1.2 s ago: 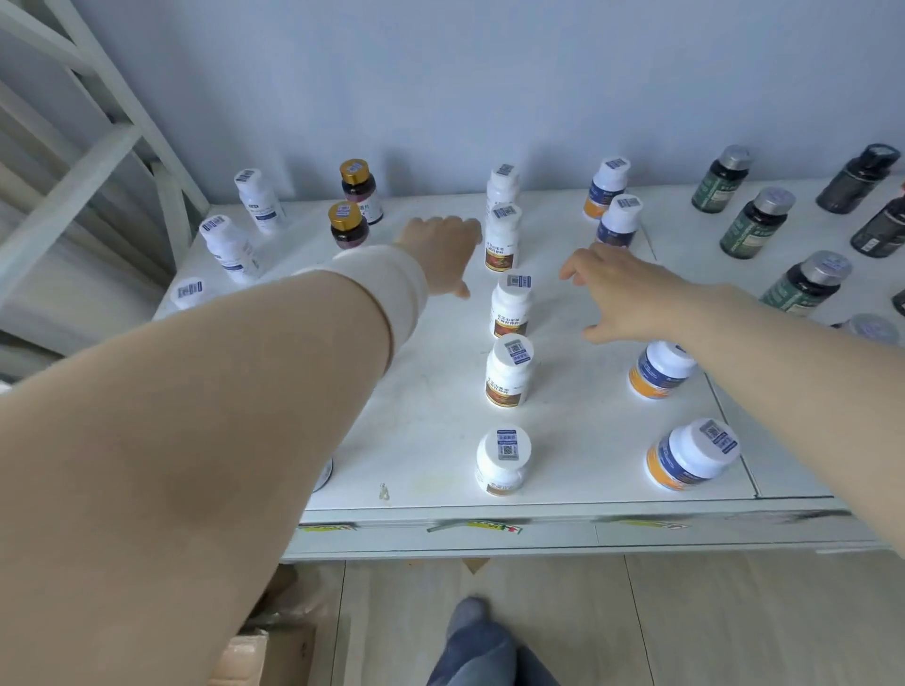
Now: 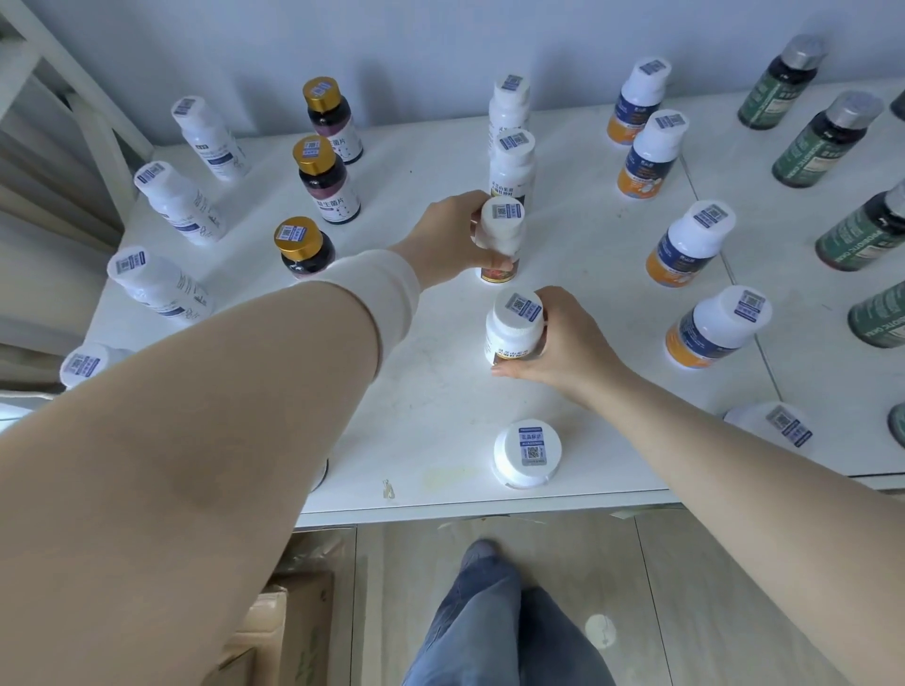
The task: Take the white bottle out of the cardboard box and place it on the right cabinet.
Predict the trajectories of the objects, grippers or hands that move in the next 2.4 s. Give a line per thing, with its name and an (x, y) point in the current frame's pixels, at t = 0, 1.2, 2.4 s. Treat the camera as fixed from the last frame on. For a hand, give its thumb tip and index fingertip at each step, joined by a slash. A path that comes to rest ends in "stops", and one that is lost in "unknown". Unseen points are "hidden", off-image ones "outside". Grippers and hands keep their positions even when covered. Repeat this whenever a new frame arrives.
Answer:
white bottle with orange-brown label: (513, 325) (533, 343) hidden
white bottle with blue and orange label: (690, 243) (690, 243) (677, 230)
left hand: (507, 265)/(500, 220) (594, 233)/(604, 132) (693, 253)/(665, 212)
right hand: (490, 369)/(513, 314) outside (685, 355)/(697, 306)

